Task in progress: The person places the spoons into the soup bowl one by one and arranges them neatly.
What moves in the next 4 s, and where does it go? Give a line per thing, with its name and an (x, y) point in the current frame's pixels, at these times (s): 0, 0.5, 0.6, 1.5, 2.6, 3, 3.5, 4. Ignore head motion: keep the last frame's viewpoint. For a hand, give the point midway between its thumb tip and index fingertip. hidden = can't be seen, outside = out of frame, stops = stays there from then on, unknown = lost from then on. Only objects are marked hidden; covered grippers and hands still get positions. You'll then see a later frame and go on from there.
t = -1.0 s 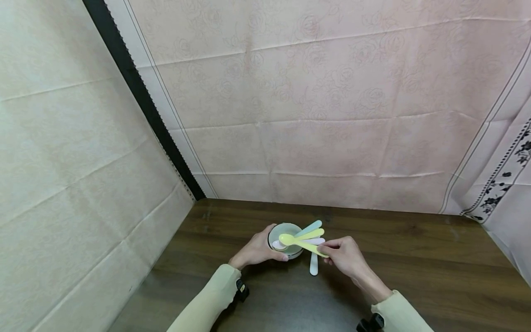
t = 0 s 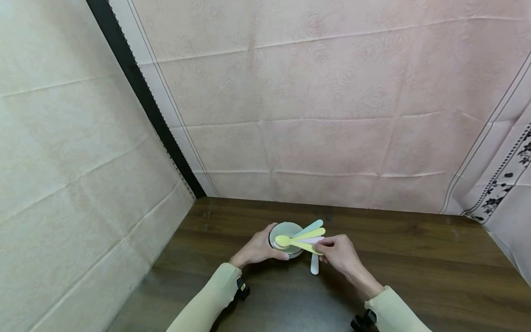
right hand: (311, 248) (315, 245) (315, 245) (317, 242) (318, 245) (317, 249) (317, 254) (318, 257)

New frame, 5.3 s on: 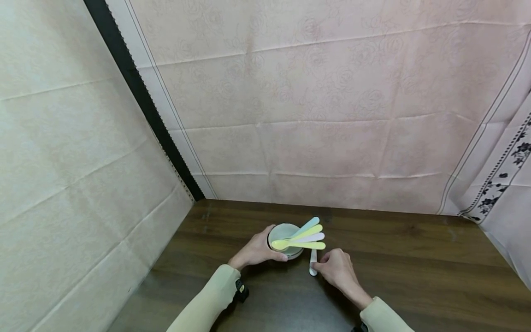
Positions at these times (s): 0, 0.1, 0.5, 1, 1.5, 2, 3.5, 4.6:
white plastic spoon: (314, 254) (314, 254) (314, 254) (313, 254) (312, 253) (312, 254) (319, 252) (327, 244)
right hand: (313, 268) (313, 268) (312, 268) (311, 269) (309, 268) (310, 269) (319, 266) (328, 260)

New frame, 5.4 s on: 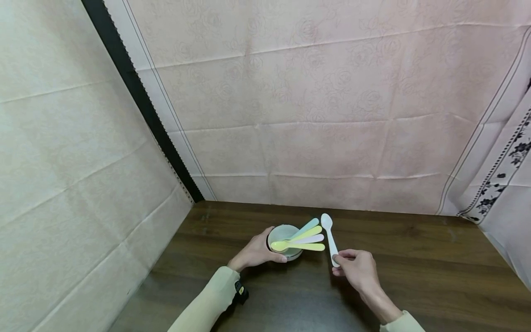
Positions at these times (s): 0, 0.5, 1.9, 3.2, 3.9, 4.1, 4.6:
white plastic spoon: (331, 240) (333, 238) (327, 237) (310, 243) (301, 247) (299, 248) (296, 250)
right hand: (333, 256) (335, 254) (338, 250) (324, 251) (316, 253) (314, 254) (310, 255)

